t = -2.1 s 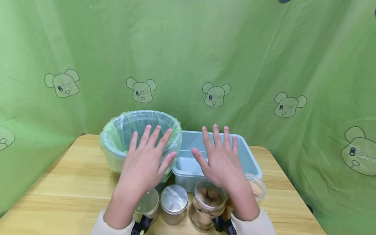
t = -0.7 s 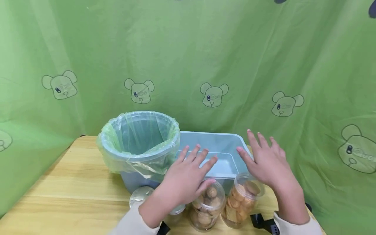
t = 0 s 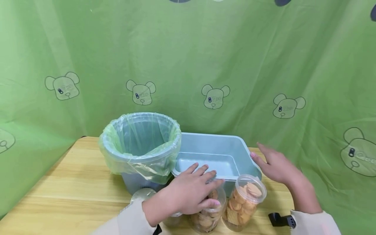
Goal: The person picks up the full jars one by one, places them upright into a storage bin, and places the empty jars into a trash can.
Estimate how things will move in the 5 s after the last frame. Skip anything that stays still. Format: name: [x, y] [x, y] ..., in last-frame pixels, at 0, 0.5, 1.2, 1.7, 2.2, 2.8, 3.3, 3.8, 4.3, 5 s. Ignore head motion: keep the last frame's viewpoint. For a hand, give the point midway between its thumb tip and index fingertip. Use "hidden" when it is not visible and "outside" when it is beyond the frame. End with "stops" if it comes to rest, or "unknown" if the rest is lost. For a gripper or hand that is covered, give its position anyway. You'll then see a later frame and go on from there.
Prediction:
clear jar of round brown snacks: [209, 212] [209, 212] [210, 210] [210, 210] [210, 210] [210, 210] [213, 207] [217, 196] [220, 186] [219, 168]
left hand: [231, 190] [233, 201] [229, 205] [229, 205] [228, 207] [230, 210] [233, 204] [239, 194] [241, 184] [240, 166]

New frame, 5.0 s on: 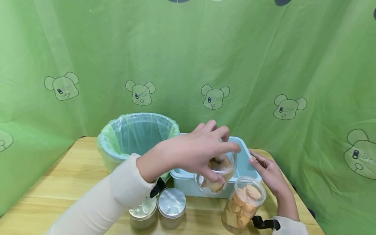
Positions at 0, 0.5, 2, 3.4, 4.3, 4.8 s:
clear jar of round brown snacks: [216, 170] [215, 157] [209, 160] [202, 163] stops
left hand: [239, 168] [236, 154] [228, 157] [222, 162] [222, 161] [228, 159]

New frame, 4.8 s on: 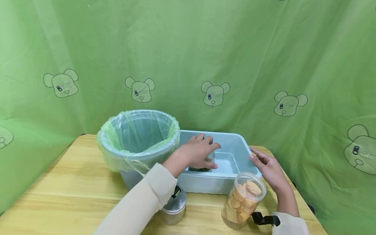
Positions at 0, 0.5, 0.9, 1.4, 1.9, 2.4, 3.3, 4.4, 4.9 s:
left hand: [228, 156] [239, 160] [246, 166] [253, 174] [261, 182] [269, 189] [272, 194] stops

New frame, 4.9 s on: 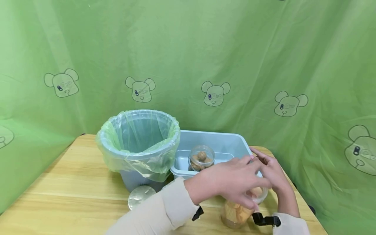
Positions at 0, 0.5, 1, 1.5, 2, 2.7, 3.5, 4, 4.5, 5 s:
clear jar of orange crackers: [244, 199] [243, 194] [245, 181] [245, 171] [242, 158] [239, 144] [232, 156] [229, 158] stops
left hand: [271, 198] [269, 191] [272, 172] [272, 155] [270, 142] [268, 132] [257, 146] [252, 153] stops

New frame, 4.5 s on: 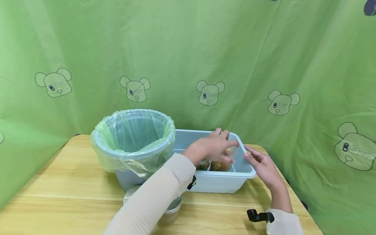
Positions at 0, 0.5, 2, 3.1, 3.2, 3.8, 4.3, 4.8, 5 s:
left hand: [245, 154] [245, 153] [235, 135] [169, 121] [165, 122] [129, 121] [107, 123] [109, 129] [109, 129]

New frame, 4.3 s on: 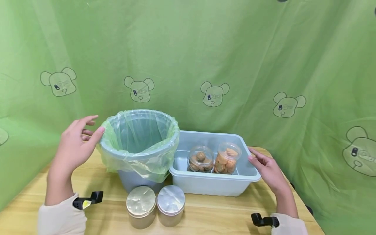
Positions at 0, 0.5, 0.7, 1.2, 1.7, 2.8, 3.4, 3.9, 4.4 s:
right hand: [258, 151] [257, 151] [258, 151] [271, 145] [249, 140] [185, 189] [170, 205] [170, 206] [173, 210]

